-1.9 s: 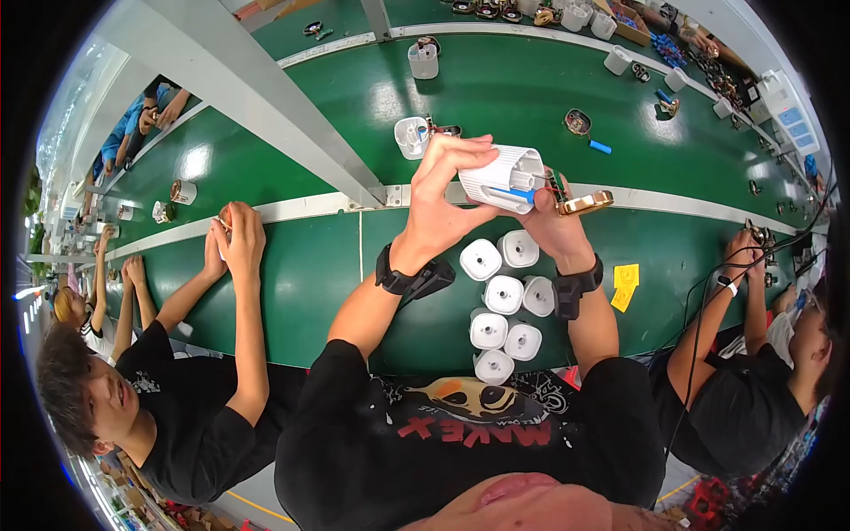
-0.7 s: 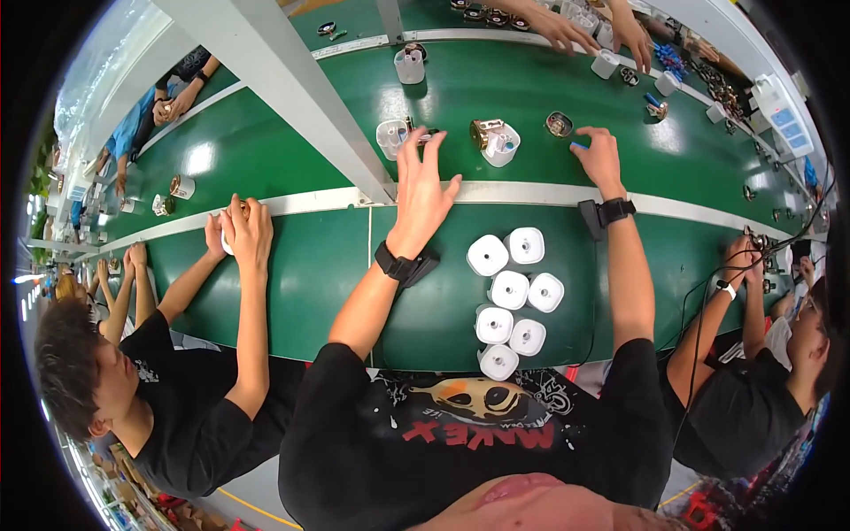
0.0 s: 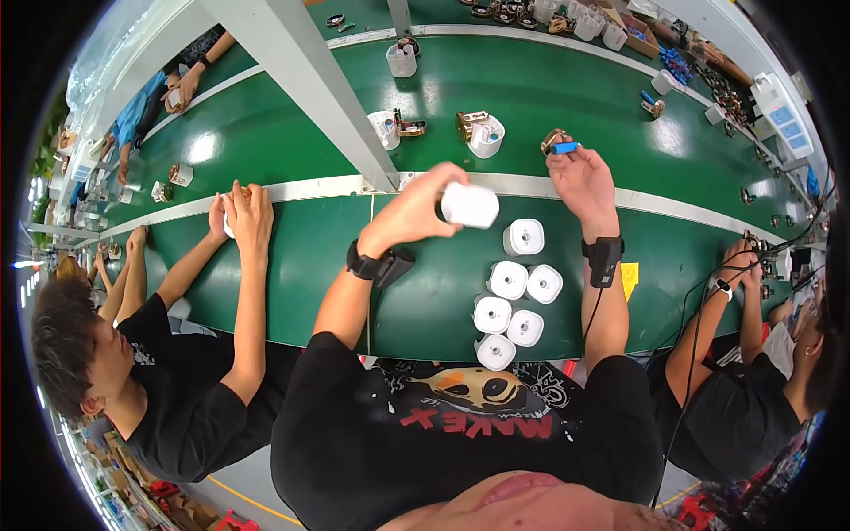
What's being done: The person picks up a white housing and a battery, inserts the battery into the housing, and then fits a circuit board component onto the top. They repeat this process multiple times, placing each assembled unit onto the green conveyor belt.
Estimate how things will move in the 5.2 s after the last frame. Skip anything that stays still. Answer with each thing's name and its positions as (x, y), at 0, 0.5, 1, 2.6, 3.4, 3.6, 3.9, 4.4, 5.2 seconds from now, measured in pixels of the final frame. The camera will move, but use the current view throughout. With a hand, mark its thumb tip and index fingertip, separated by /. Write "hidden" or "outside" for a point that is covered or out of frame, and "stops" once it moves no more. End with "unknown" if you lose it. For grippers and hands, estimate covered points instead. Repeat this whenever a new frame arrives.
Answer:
white ribbed housing: (469, 204) (502, 146) (539, 174) (522, 165) (511, 159) (523, 161) (540, 166) (506, 164) (525, 166)
gold circuit assembly with blue battery: (556, 142) (625, 133) (630, 135) (582, 150) (557, 146) (556, 157) (568, 156) (543, 152) (570, 157)
left hand: (460, 233)/(468, 191) (489, 173)/(483, 128) (522, 213)/(521, 153) (490, 154)/(531, 151) (493, 154)/(535, 151) (510, 151)/(552, 148) (523, 168)/(519, 128) (527, 197)/(524, 143) (521, 203)/(523, 148)
right hand: (577, 141)/(564, 137) (565, 141)/(553, 127) (563, 160)/(564, 142) (532, 185)/(540, 148) (530, 191)/(543, 149) (529, 194)/(555, 138) (543, 194)/(568, 141) (516, 200)/(537, 155) (509, 202)/(532, 164)

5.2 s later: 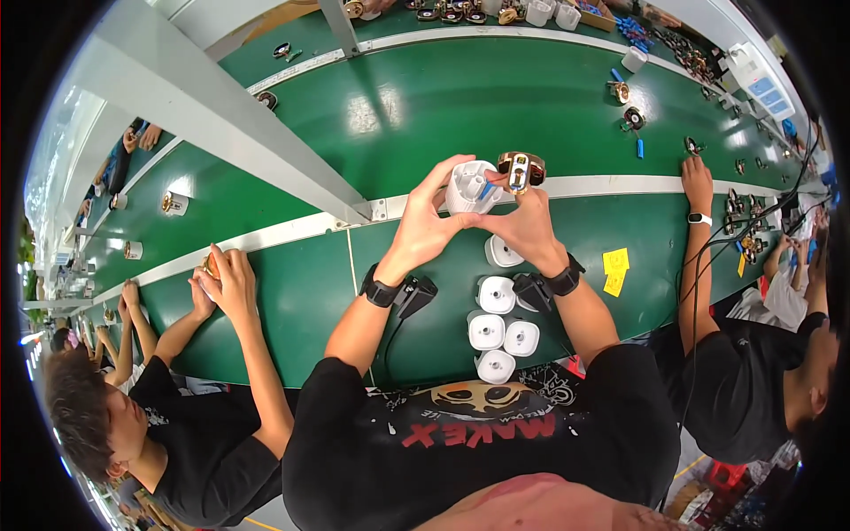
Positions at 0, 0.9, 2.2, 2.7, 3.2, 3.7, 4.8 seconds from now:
white ribbed housing: (471, 189) (387, 153) stops
white ribbed housing: (503, 251) (510, 248) (473, 171) (483, 175) (486, 180) (476, 176) (469, 155)
gold circuit assembly with blue battery: (519, 171) (377, 122) stops
gold circuit assembly with blue battery: (634, 121) (634, 121) (585, 128) (574, 132) (576, 139) (533, 155) (494, 148)
left hand: (481, 222)/(473, 160) (500, 276)/(521, 240) (466, 187)/(453, 153) (501, 208)/(452, 173) (504, 213)/(456, 180) (504, 205)/(464, 137) (482, 167)/(461, 133)
right hand: (471, 220)/(489, 173) (533, 156)/(530, 128) (558, 148)/(557, 154) (538, 160)/(541, 164) (533, 167)/(537, 171) (475, 222)/(497, 162) (573, 234)/(576, 186)

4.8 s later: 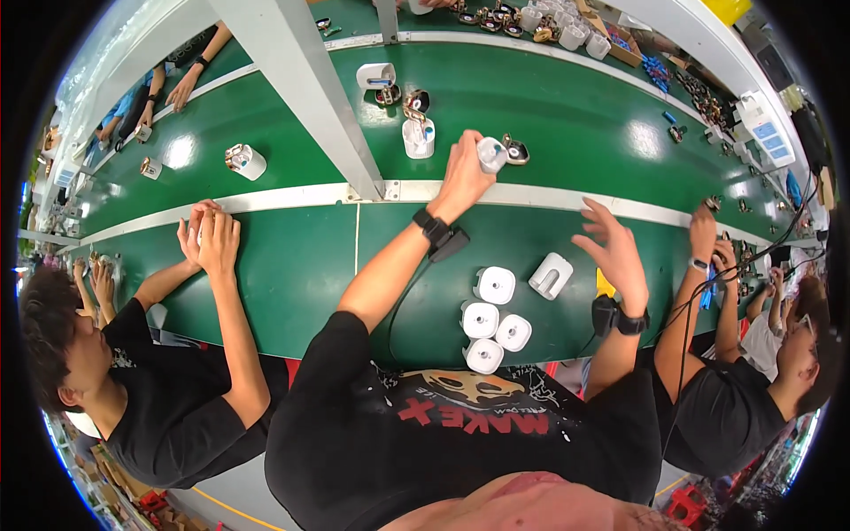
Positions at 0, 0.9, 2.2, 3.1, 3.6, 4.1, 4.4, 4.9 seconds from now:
white ribbed housing: (490, 154) (511, 150) stops
white ribbed housing: (550, 275) (503, 196) (537, 175) (535, 179) (533, 178) (541, 181) stops
gold circuit assembly with blue battery: (515, 151) (480, 140) stops
gold circuit assembly with blue battery: hidden (667, 168) (612, 164) (592, 185) (579, 188) (583, 191) (588, 196) (590, 204)
left hand: (494, 170)/(480, 135) (499, 219)/(504, 178) (536, 209)/(541, 155) (525, 202)/(532, 154) (524, 186)/(536, 154) (527, 186)/(542, 154) unknown
right hand: (572, 243)/(581, 199) (579, 193)/(566, 195) (581, 159)/(577, 146) (533, 209)/(544, 164) (519, 208)/(539, 160) (523, 195)/(548, 157) (530, 190)/(556, 159) (536, 194)/(555, 165)

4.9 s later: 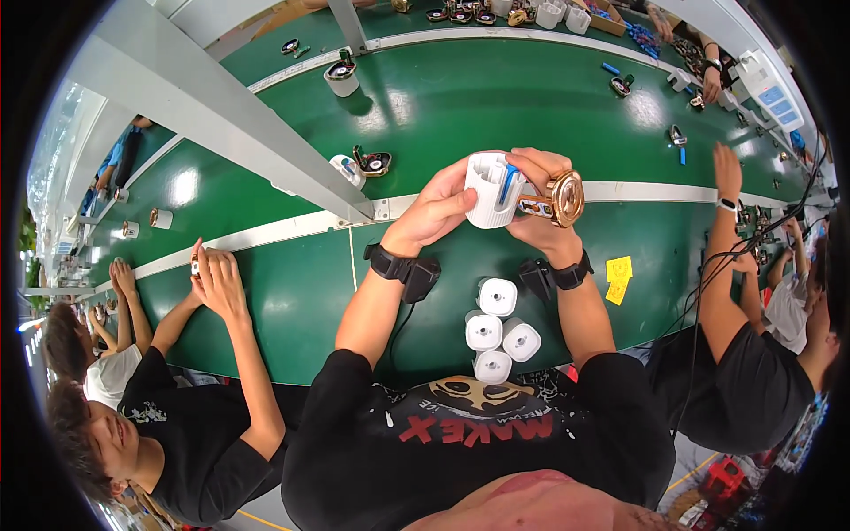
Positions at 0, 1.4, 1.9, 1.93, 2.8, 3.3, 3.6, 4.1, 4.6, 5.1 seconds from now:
white ribbed housing: (493, 189) (283, 193) stops
white ribbed housing: (497, 296) (497, 296) (499, 295) (498, 294) (458, 257) (451, 250) (447, 244) (440, 211) (443, 208) (472, 185)
gold circuit assembly with blue battery: (560, 199) (356, 152) stops
gold circuit assembly with blue battery: (677, 138) (665, 139) (658, 141) (656, 144) (593, 159) (604, 177) (579, 186) (544, 168) (537, 174) (564, 145)
left hand: (474, 192)/(500, 156) (466, 266)/(474, 218) (484, 309)/(512, 283) (485, 308)/(513, 281) (462, 276)/(470, 241) (453, 270)/(453, 231) (450, 264)/(440, 225) (443, 232)/(427, 197) (443, 229)/(432, 193) (478, 208)/(465, 167)
right hand: (498, 197)/(507, 159) (663, 167)/(672, 165) (647, 154)/(655, 153) (644, 154)/(649, 154) (614, 184)/(615, 178) (621, 197)/(621, 197) (603, 197)/(589, 191) (542, 171)/(528, 160) (525, 178)/(513, 176) (527, 154)/(523, 143)

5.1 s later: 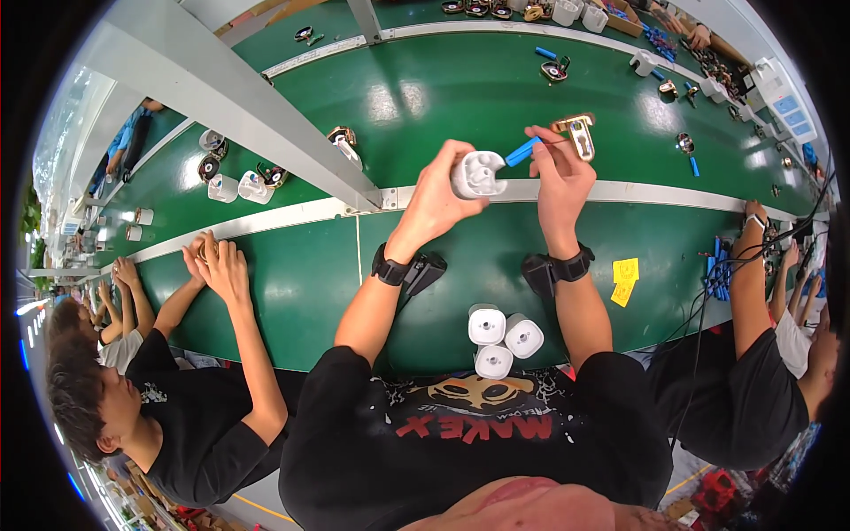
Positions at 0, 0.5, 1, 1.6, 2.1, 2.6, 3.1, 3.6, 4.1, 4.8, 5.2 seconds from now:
white ribbed housing: (478, 175) (459, 191) (446, 203) (421, 228) (452, 181) (465, 194) (410, 157) (380, 166) stops
white ribbed housing: (486, 325) (486, 325) (486, 325) (486, 325) (486, 325) (486, 325) (486, 325) (486, 325) (468, 251) (482, 167) (483, 175)
gold circuit assembly with blue battery: (574, 137) (531, 174) (512, 181) (476, 220) (508, 176) (522, 201) (422, 140) (400, 149) stops
gold circuit assembly with blue battery: (685, 145) (685, 145) (685, 145) (685, 145) (685, 145) (685, 145) (685, 145) (641, 159) (556, 144) (632, 177) (609, 178)
left hand: (485, 199)/(471, 157) (477, 220)/(488, 167) (467, 231)/(492, 179) (470, 228)/(497, 173) (469, 214)/(492, 169) (485, 219)/(494, 178) (434, 172)/(412, 139) (468, 329)/(503, 283) (460, 278)/(470, 235) (471, 197)/(480, 140) (473, 206)/(482, 148)
right hand: (536, 145)/(532, 133) (518, 164)/(514, 155) (514, 176)/(509, 171) (499, 207)/(500, 167) (473, 211)/(488, 157) (475, 210)/(489, 168) (608, 161)/(610, 148) (638, 155)/(636, 158) (565, 135)/(555, 128) (556, 165)/(557, 147) (544, 173)/(545, 156)

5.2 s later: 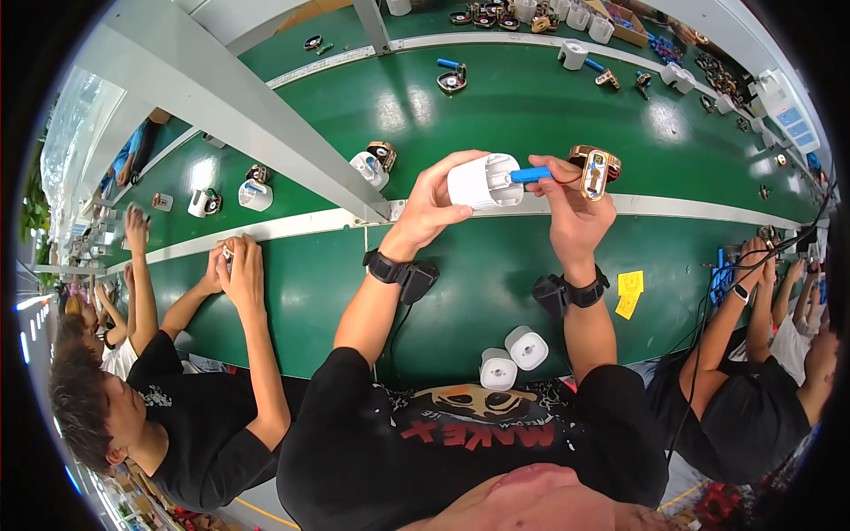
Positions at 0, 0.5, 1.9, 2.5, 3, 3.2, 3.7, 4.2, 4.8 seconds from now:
white ribbed housing: (485, 182) (483, 186) (487, 193) (484, 195) (487, 201) (486, 196) (489, 181) (499, 188) (459, 161)
gold circuit assembly with blue battery: (592, 171) (562, 176) (595, 198) (585, 203) (569, 199) (554, 196) (537, 195) (547, 205) (497, 158)
left hand: (475, 213)/(484, 155) (470, 214)/(483, 158) (472, 225)/(490, 164) (468, 223)/(487, 168) (470, 229)/(491, 172) (471, 226)/(491, 167) (470, 213)/(489, 152) (489, 223)/(502, 159) (470, 189)/(451, 146)
right hand: (546, 178)/(546, 161) (513, 189)/(514, 171) (549, 190)/(558, 185) (540, 203)/(550, 198) (524, 212)/(533, 196) (511, 215)/(519, 195) (477, 227)/(509, 157) (491, 206)/(515, 163) (526, 231)/(522, 190)

